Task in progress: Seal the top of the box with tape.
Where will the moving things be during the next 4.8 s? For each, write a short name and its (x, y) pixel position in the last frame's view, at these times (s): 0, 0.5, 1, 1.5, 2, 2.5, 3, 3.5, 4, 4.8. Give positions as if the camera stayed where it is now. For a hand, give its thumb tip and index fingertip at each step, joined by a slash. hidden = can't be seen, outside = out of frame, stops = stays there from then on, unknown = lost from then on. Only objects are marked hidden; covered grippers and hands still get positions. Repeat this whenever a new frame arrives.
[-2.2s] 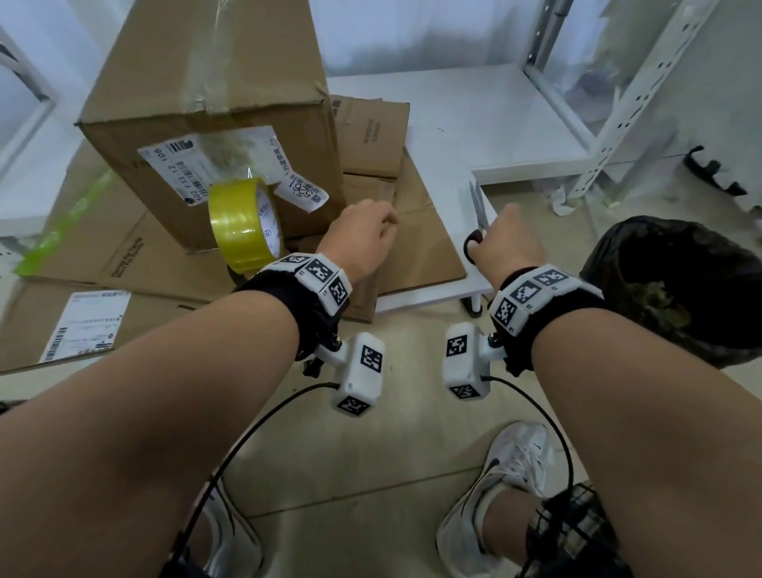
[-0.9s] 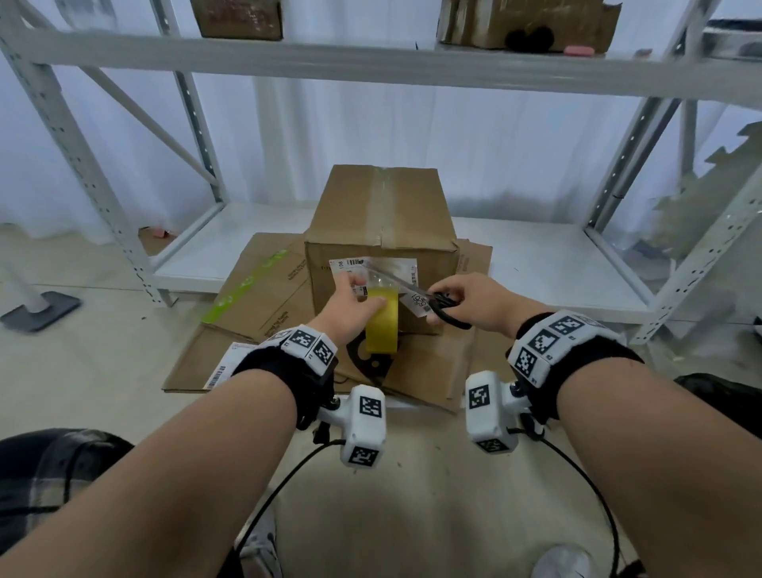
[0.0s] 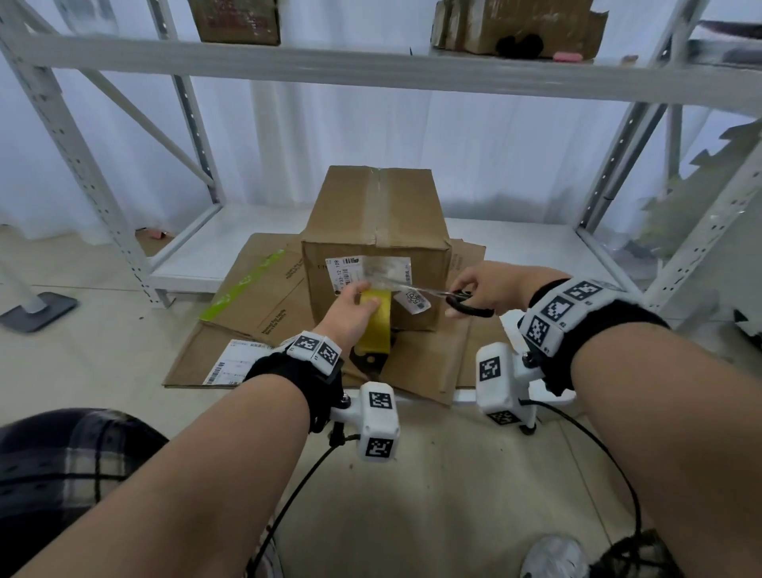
yellow tape roll: (375, 321) (374, 319) (376, 321) (372, 318) (368, 319) (360, 339) (460, 350) (497, 326) (480, 333) hidden
black-handled scissors: (441, 296) (447, 293) (444, 296) (429, 288) (417, 291) (417, 311) (551, 346) (531, 361) hidden hidden
left hand: (377, 296)/(370, 280) (381, 294)/(372, 280) (378, 295)/(371, 281) (378, 296)/(364, 280) (373, 291)/(343, 279) (364, 310)/(330, 288) (467, 332)/(460, 306) (488, 328)/(502, 326) (419, 276)/(429, 261) (375, 260)/(337, 232)
right hand: (441, 314)/(448, 301) (446, 306)/(452, 307) (443, 306)/(449, 307) (433, 298)/(430, 294) (419, 303)/(419, 302) (419, 328)/(423, 318) (532, 353)/(564, 348) (540, 364)/(552, 375) (459, 261)/(457, 242) (373, 234)/(400, 230)

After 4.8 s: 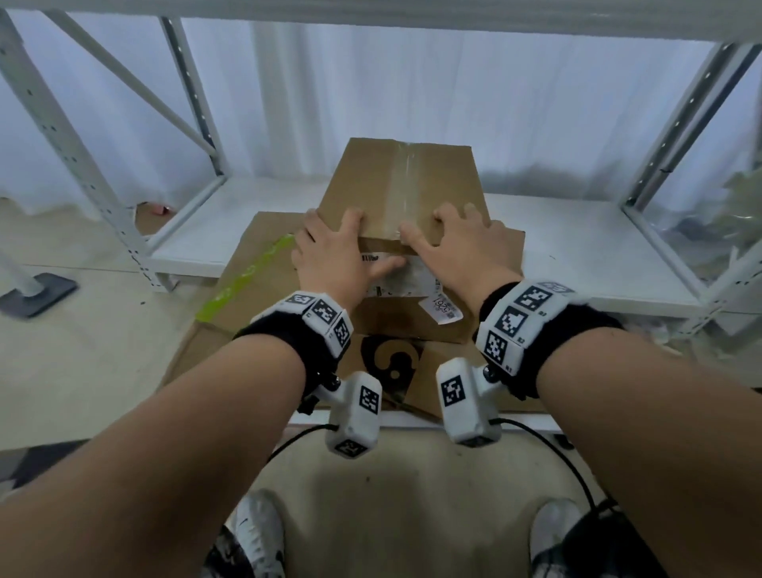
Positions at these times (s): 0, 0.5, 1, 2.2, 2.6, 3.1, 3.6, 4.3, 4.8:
brown cardboard box with white label: (402, 232) (401, 236) (401, 233) (375, 251) (372, 253) (369, 237) (361, 234) (375, 246) (372, 250)
left hand: (403, 258)/(355, 220) (381, 300)/(351, 225) (356, 213)/(329, 202) (340, 197)/(327, 228) (340, 294)/(345, 216) (351, 211)/(340, 206) (289, 188)/(249, 177) (386, 216)/(373, 188) (335, 212)/(323, 199)
right hand: (402, 226)/(434, 218) (400, 288)/(439, 227) (390, 286)/(397, 210) (463, 195)/(515, 177) (445, 215)/(523, 205) (417, 220)/(445, 193) (439, 216)/(445, 201) (432, 213)/(431, 191) (401, 202)/(418, 204)

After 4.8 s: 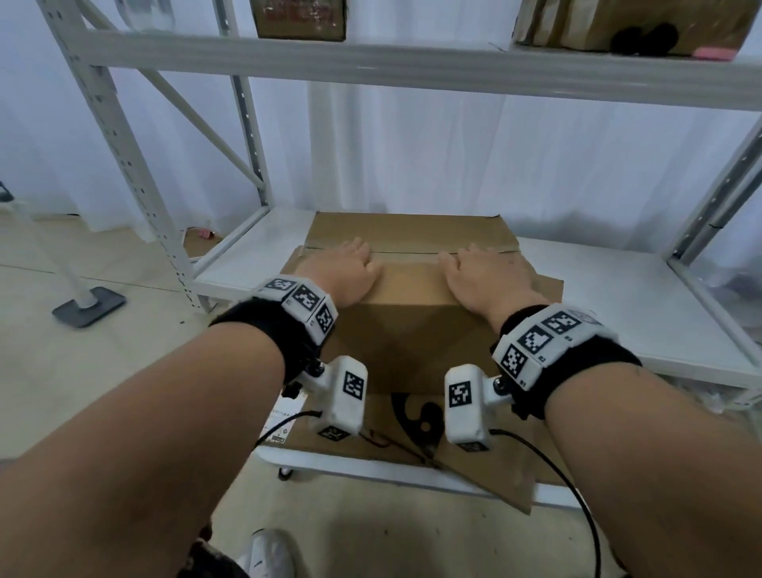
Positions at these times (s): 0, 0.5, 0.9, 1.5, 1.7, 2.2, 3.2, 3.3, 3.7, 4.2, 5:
brown cardboard box with white label: (411, 298) (408, 296) (402, 293) (417, 248) (418, 240) (417, 261) (411, 204) (413, 199) (415, 202) (430, 254) (425, 353)
left hand: (379, 260)/(367, 244) (343, 254)/(324, 249) (321, 244)/(313, 265) (355, 209)/(300, 215) (347, 214)/(299, 214) (314, 199)/(296, 236) (310, 226)/(290, 243) (310, 231)/(290, 249) (306, 208)/(294, 229) (302, 198)/(300, 203) (405, 284)/(445, 288)
right hand: (444, 255)/(458, 255) (389, 263)/(385, 244) (409, 248)/(427, 234) (459, 226)/(557, 218) (467, 230)/(544, 231) (485, 231)/(530, 260) (498, 238)/(529, 253) (504, 241)/(534, 262) (491, 261)/(532, 213) (459, 222)/(514, 192) (434, 236)/(552, 202)

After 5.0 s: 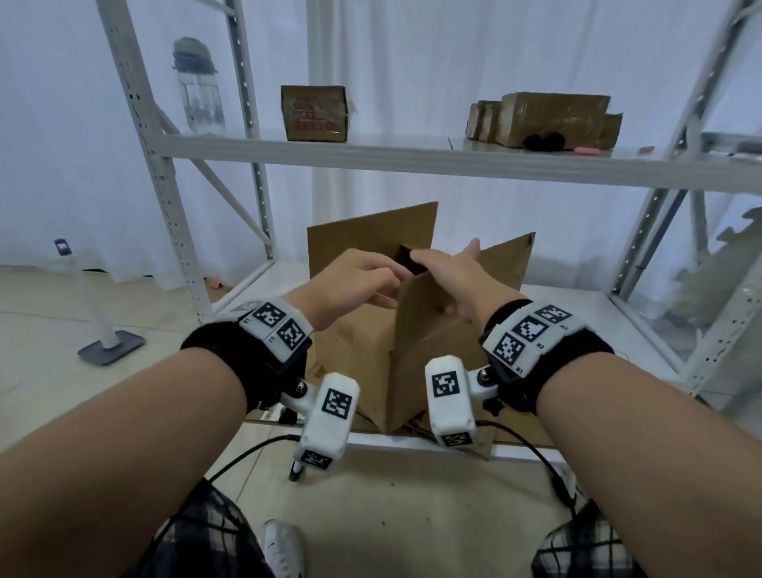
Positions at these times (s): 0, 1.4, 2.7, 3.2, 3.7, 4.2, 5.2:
brown cardboard box with white label: (405, 322) (390, 312) (391, 294) (390, 294) (402, 293) (396, 283) (375, 279)
left hand: (391, 277)/(413, 280) (387, 276)/(392, 272) (322, 267)/(328, 256) (371, 327)/(409, 310) (380, 271)/(355, 266) (334, 263)/(313, 250) (379, 267)/(365, 260)
right hand: (406, 254)/(474, 238) (448, 266)/(454, 243) (433, 279)/(443, 287) (405, 276)/(411, 295) (440, 241)/(464, 268) (477, 242)/(476, 256) (398, 237)/(404, 232)

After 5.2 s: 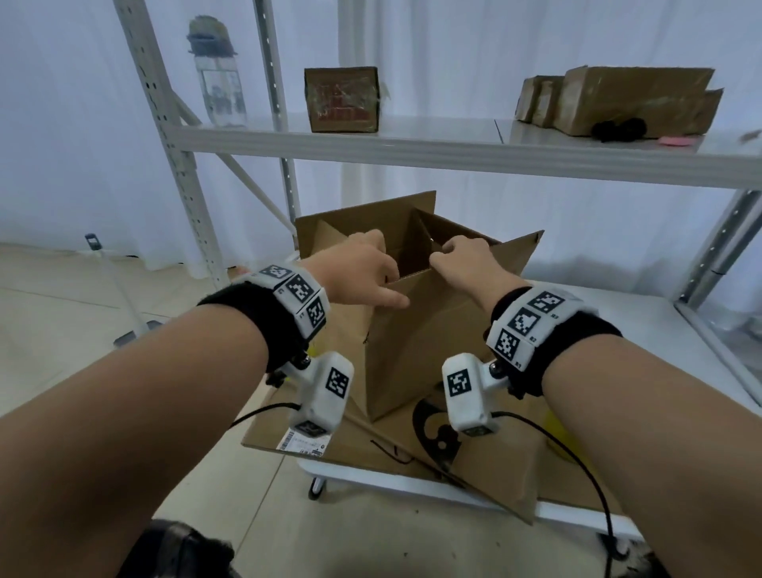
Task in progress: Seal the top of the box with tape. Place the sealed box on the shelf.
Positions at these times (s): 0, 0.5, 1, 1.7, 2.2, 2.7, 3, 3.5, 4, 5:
brown cardboard box with white label: (405, 307) (395, 302) (384, 301) (297, 257) (272, 246) (294, 267) (298, 258) (293, 254) stops
left hand: (410, 300)/(394, 286) (349, 260)/(349, 257) (327, 252)/(327, 237) (237, 209)/(234, 205) (212, 210)/(212, 206) (242, 239)/(240, 234) (267, 248)/(259, 227) (272, 247)/(263, 229) (325, 263)/(317, 245) (450, 359)/(439, 340)
right hand: (434, 258)/(441, 249) (419, 242)/(429, 256) (411, 280)/(431, 277) (321, 227)/(331, 231) (288, 223)/(300, 231) (300, 246)/(303, 251) (300, 240)/(305, 244) (302, 241)/(306, 223) (358, 266)/(361, 251) (505, 410)/(534, 380)

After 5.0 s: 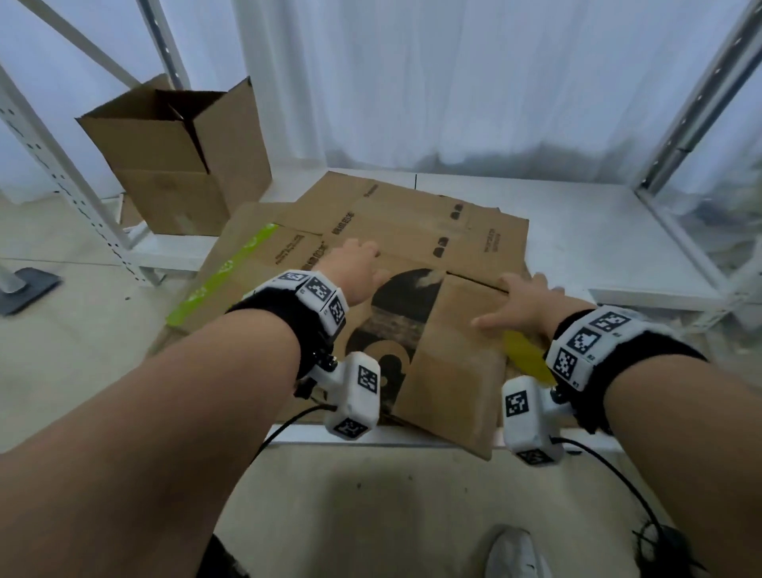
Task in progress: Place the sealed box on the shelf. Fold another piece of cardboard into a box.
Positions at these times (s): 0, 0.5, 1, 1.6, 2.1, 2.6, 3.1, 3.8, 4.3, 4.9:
yellow tape roll: (526, 354) (554, 342) (571, 317) (571, 317) (571, 317) (571, 317) (571, 317) hidden hidden hidden
flattened cardboard with green tape and black logo: (381, 280) (381, 280) (368, 284) (355, 282) (365, 288) (387, 278) (365, 237) (333, 142) (336, 140) (347, 173)
left hand: (388, 273)/(375, 251) (435, 318)/(424, 283) (355, 299)/(332, 272) (374, 330)/(352, 286) (275, 306)/(257, 290) (176, 289)/(157, 299) (127, 147)/(137, 164) outside outside (191, 31)/outside
right hand: (459, 328)/(493, 287) (524, 327)/(526, 303) (438, 285)/(501, 269) (445, 270)/(481, 269) (329, 291)/(337, 270) (271, 301)/(281, 274) (164, 273)/(220, 200) outside outside/(226, 21) (246, 28)/(256, 56)

